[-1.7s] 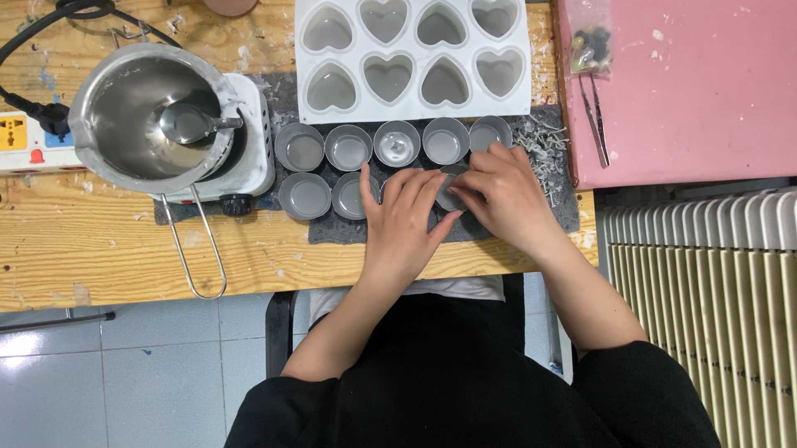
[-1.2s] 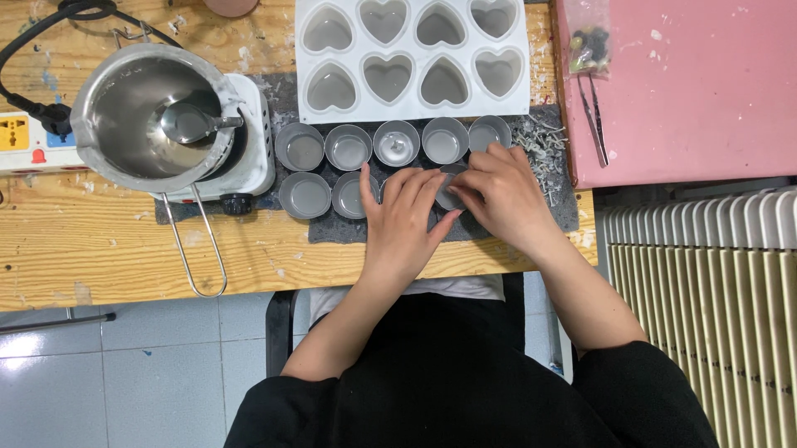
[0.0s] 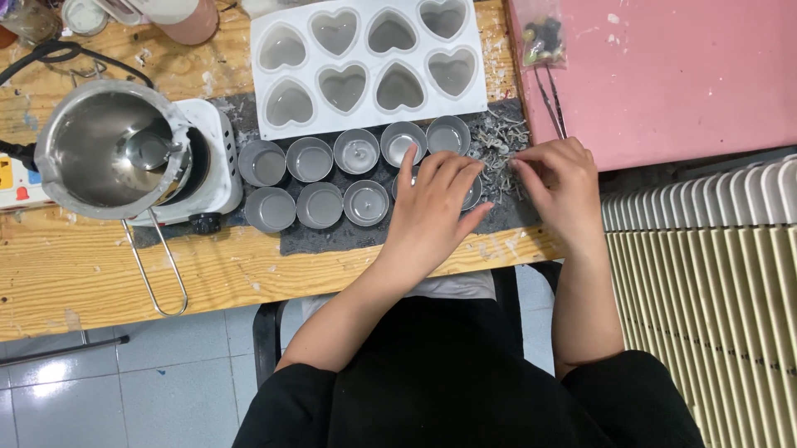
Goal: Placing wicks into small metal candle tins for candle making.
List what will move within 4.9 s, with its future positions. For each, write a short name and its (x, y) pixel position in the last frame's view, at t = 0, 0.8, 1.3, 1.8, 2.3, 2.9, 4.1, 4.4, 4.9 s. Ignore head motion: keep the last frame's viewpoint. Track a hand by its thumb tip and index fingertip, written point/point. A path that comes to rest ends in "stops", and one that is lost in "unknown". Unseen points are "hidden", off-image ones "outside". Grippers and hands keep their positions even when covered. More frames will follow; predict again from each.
short candle wick with metal base: hidden (502, 194) (499, 209) (507, 226) (499, 221) (495, 224) (494, 198) (483, 205) (479, 213)
left hand: (485, 211)/(478, 165) (497, 210)/(494, 189) (490, 217)/(501, 194) (497, 234)/(500, 218) (498, 223)/(490, 210) (494, 226)/(481, 221) (494, 209)/(493, 189) (482, 216)/(477, 199) (471, 226)/(474, 207)
right hand: (516, 165)/(521, 159) (517, 193)/(520, 189) (509, 210)/(511, 205) (505, 228)/(501, 220) (504, 213)/(506, 217) (495, 217)/(500, 216) (501, 210)/(509, 193) (491, 210)/(498, 198) (489, 211)/(494, 205)

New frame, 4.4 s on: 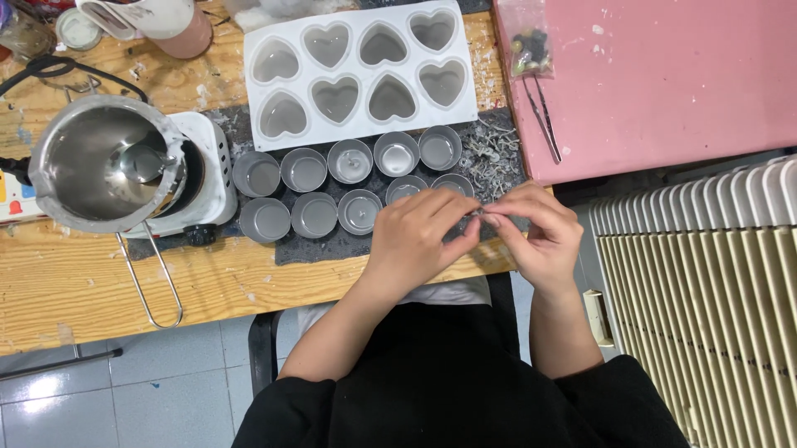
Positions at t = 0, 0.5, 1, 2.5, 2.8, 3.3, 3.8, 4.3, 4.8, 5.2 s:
short candle wick with metal base: (478, 212) (473, 219) (461, 222) (447, 193) (446, 194) (445, 194) (444, 194) (445, 193) (446, 193) (451, 192)
left hand: (477, 222)/(473, 206) (466, 233)/(470, 214) (455, 236)/(455, 217) (449, 224)/(437, 180) stops
right hand: (487, 216)/(493, 204) (484, 217)/(489, 212) (473, 222)/(477, 217) (462, 202)/(461, 191) (460, 203)/(457, 192) (461, 206)/(452, 194) (460, 204)/(451, 193) (459, 205)/(452, 193) (460, 206)/(451, 194) (504, 190)/(509, 176)

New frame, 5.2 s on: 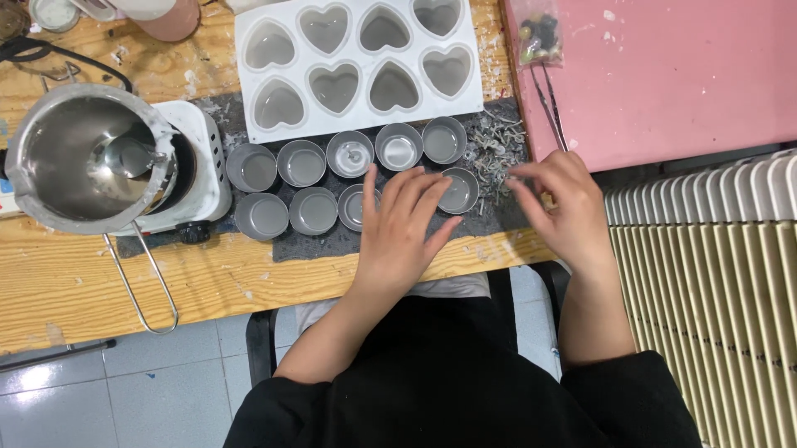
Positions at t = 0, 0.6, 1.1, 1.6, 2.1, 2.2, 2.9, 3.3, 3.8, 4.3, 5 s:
short candle wick with metal base: hidden hidden (507, 189) (525, 201) (526, 200) (531, 196) (549, 186) (524, 191) (492, 216) (469, 224) (415, 160)
left hand: (456, 223)/(446, 180) (481, 237)/(482, 216) (485, 211)/(489, 180) (504, 201)/(510, 191) (515, 189)/(519, 187) (513, 186)/(517, 182) (520, 170)/(522, 143) (517, 202)/(521, 182) (479, 228)/(483, 209) (456, 234)/(458, 217) (403, 179)/(382, 141)
right hand: (510, 186)/(516, 172) (488, 214)/(486, 194) (514, 194)/(521, 185) (538, 211)/(545, 207) (539, 209)/(550, 207) (548, 203)/(555, 206) (562, 196)/(561, 191) (530, 201)/(533, 196) (506, 220)/(514, 210) (484, 228)/(490, 219) (429, 164)/(427, 151)

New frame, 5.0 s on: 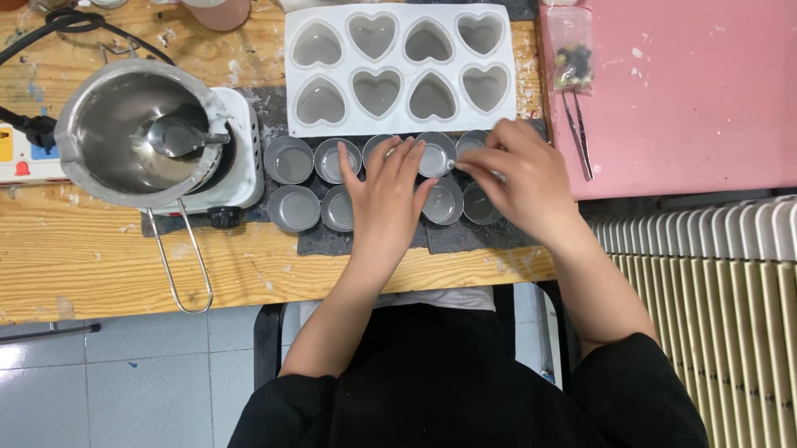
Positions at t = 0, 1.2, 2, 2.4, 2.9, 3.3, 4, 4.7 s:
short candle wick with metal base: (452, 164) (428, 154) stops
left hand: (433, 182)/(418, 143) (415, 176)/(420, 145) (418, 175)/(421, 145) (418, 176)/(421, 146) (418, 175)/(421, 146) (418, 176)/(421, 147) (457, 192)/(461, 164) (510, 212)/(515, 182)
right hand: (465, 169)/(465, 156) (438, 161)/(440, 154) (439, 161)/(440, 154) (439, 159)/(439, 153) (440, 159)/(440, 154) (440, 161)/(439, 154) (544, 183)/(547, 169) (530, 211)/(534, 193)

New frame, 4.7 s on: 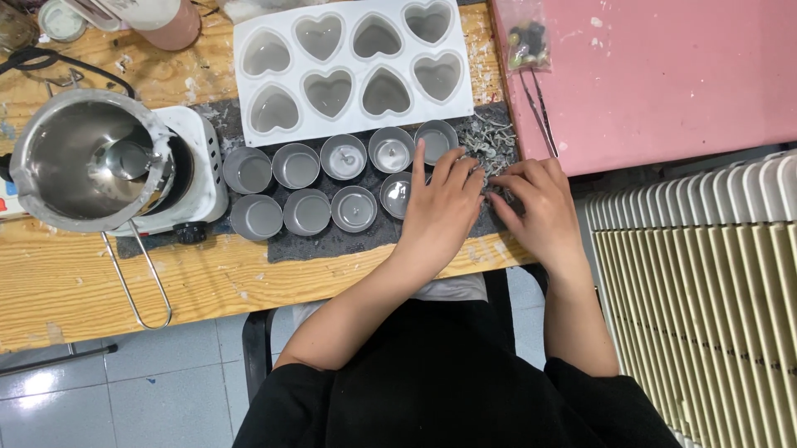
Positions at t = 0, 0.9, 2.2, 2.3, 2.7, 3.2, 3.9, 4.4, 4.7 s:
short candle wick with metal base: hidden (501, 188) (471, 225) (466, 226) (450, 228) (436, 228) (404, 202) (440, 151) (431, 150)
left hand: (474, 202)/(476, 171) (471, 197)/(478, 174) (459, 232)/(461, 216) (455, 233)/(457, 218) (438, 235)/(440, 218) (427, 235)/(430, 219) (409, 232)/(387, 186) (429, 188)/(417, 143) (425, 174)/(419, 134)
right hand: (494, 199)/(495, 181) (506, 192)/(509, 180) (482, 228)/(487, 222) (476, 229)/(483, 220) (460, 232)/(465, 222) (448, 232)/(455, 223) (418, 211)/(412, 201) (449, 155)/(451, 148) (443, 154)/(440, 146)

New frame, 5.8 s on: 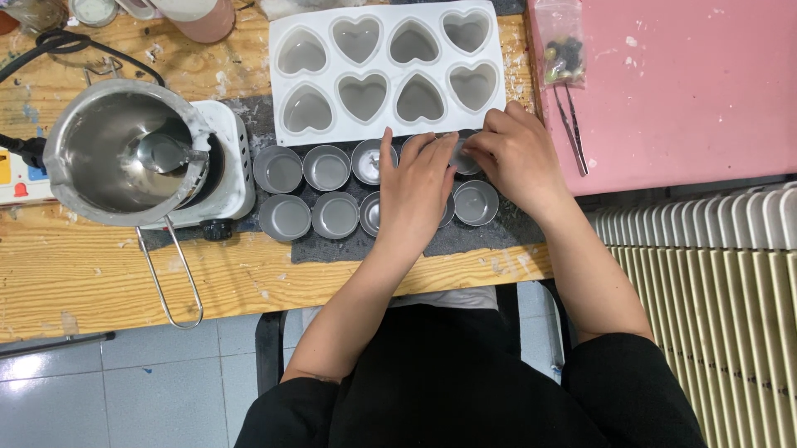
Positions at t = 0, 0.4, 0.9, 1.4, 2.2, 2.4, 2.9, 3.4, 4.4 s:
left hand: (452, 171)/(455, 134) (450, 170)/(454, 136) (450, 171)/(454, 137) (452, 171)/(454, 137) (495, 203)/(500, 179) (514, 232)/(523, 208) (505, 207)/(511, 184) (498, 197)/(503, 188) (519, 190)/(515, 180)
right hand: (474, 158)/(471, 150) (472, 159)/(469, 149) (472, 158)/(470, 149) (473, 160)/(469, 149) (516, 200)/(510, 174) (514, 210)/(512, 187) (519, 200)/(522, 189) (515, 206)/(521, 189) (526, 202)/(537, 187)

